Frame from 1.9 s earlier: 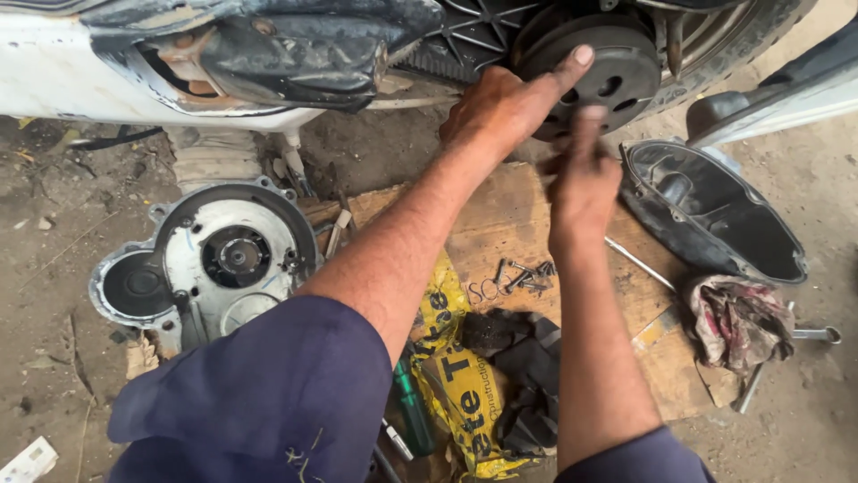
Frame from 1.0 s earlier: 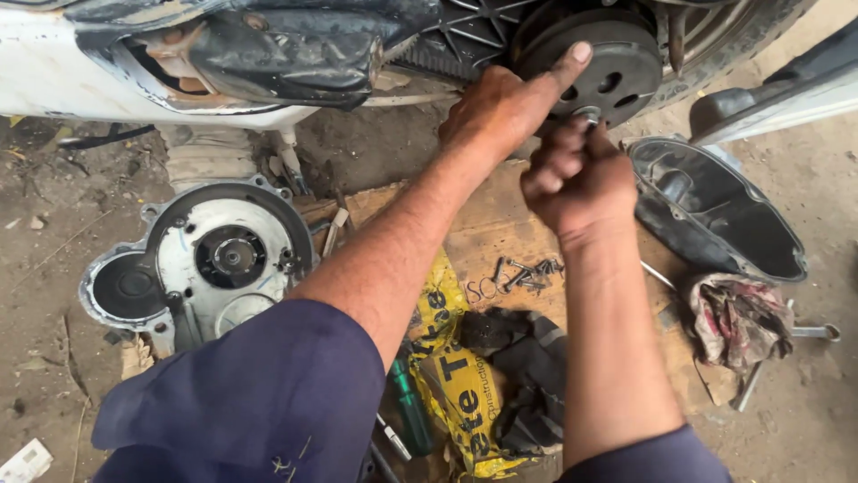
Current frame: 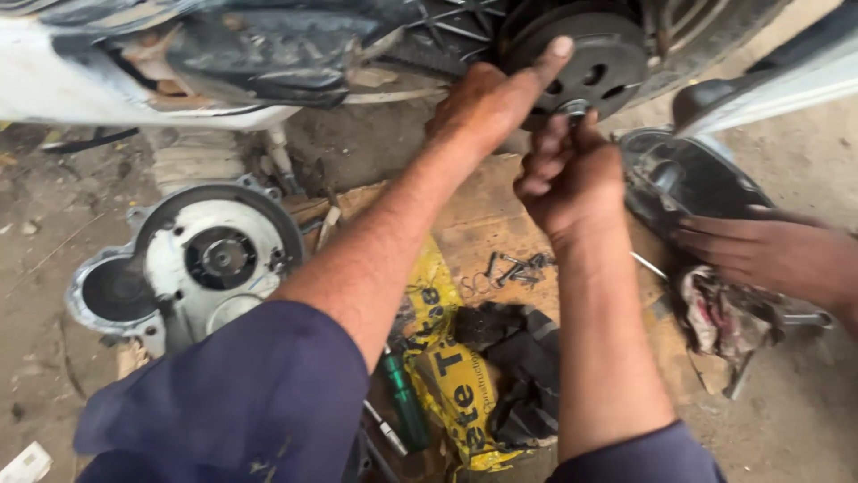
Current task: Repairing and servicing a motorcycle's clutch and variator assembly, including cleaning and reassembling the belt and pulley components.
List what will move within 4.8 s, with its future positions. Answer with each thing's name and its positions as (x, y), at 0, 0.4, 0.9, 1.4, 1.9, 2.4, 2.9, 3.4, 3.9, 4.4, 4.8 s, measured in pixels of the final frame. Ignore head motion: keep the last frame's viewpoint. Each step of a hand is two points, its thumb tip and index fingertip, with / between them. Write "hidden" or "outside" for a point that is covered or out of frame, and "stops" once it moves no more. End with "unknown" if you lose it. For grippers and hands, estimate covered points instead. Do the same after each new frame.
Y-shaped clutch holder tool: (379, 460) (379, 460) (379, 460) (379, 460) (379, 460) (393, 444) (408, 428) (422, 411) (570, 311) (537, 325) (562, 359)
red-stained rag: (727, 314) (727, 314) (727, 314) (727, 314) (727, 314) (727, 314) (727, 314) (727, 314) (727, 314) (726, 283) (556, 290)
dark-handled T socket wrench: (383, 427) (383, 427) (383, 427) (383, 427) (383, 427) (372, 415) (362, 405) (361, 367) (372, 358) stops
left hand: (564, 51)/(520, 118) (586, 46)/(532, 89) (580, 54)/(525, 79) (578, 57)/(522, 76) (562, 67)/(502, 58) (360, 398)/(348, 361) (338, 428)/(326, 390) (336, 440)/(337, 409) (583, 277)/(583, 286) (539, 287)/(543, 297) (544, 298)/(574, 330)
right hand: (598, 107)/(556, 132) (578, 101)/(565, 129) (562, 104)/(580, 127) (571, 102)/(568, 133) (377, 353)/(374, 347) (389, 431)/(383, 420) (374, 455)/(375, 419) (454, 451)/(439, 428) (609, 416)/(604, 403) (727, 318)/(738, 256) (593, 305)/(570, 279)

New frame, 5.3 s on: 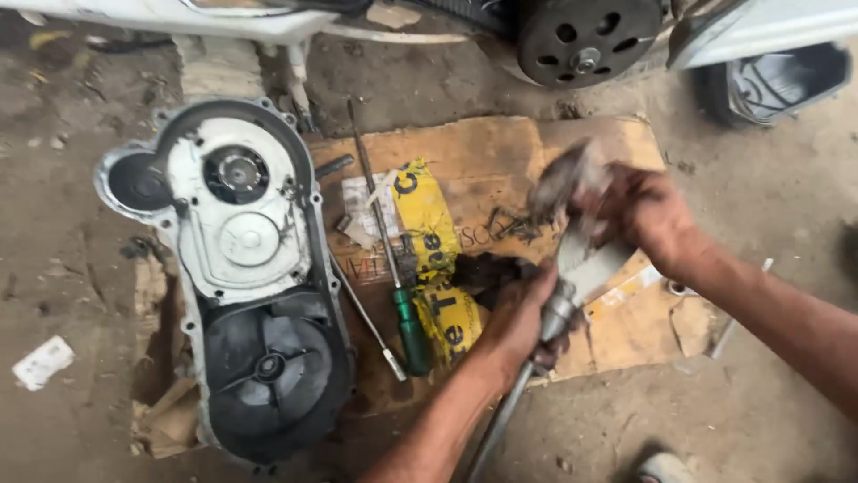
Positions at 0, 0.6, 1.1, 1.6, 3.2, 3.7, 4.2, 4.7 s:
Y-shaped clutch holder tool: (556, 315) (531, 288) (674, 186) (674, 110) hidden hidden (661, 98) (647, 94)
red-stained rag: (574, 185) (726, 334) (726, 334) (726, 334) (726, 334) (726, 334) (739, 314) (758, 320)
left hand: (550, 265)/(572, 301) (511, 247)/(525, 248) (578, 121)/(580, 131) (581, 99)/(582, 108) (654, 67)/(606, 91) (659, 81)/(598, 98) (660, 77)/(596, 102) (665, 61)/(597, 91)
right hand: (594, 199)/(589, 187) (653, 296)/(651, 293) (657, 203)/(660, 214) (683, 129)/(712, 125) (610, 110)/(603, 115) (618, 137)/(605, 131) (641, 118)/(594, 115) (644, 100)/(602, 110)

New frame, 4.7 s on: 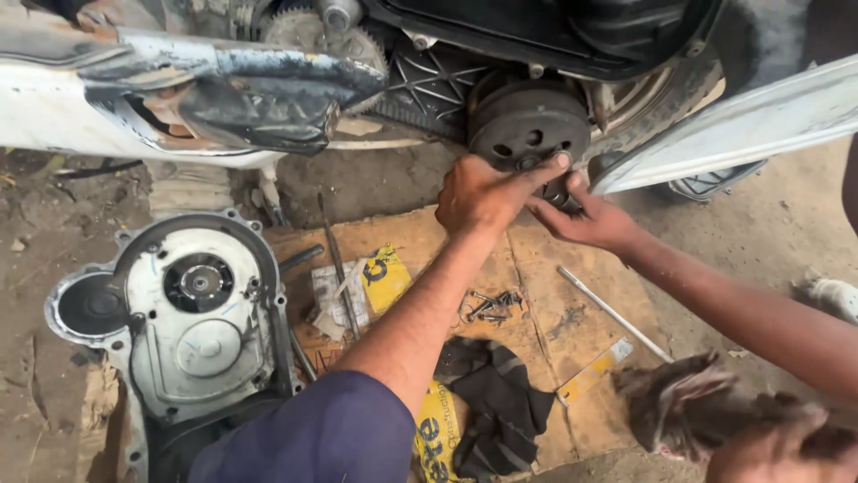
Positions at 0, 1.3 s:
Y-shaped clutch holder tool: (556, 192) (573, 195)
right hand: (569, 179)/(530, 191) (605, 193)/(617, 184)

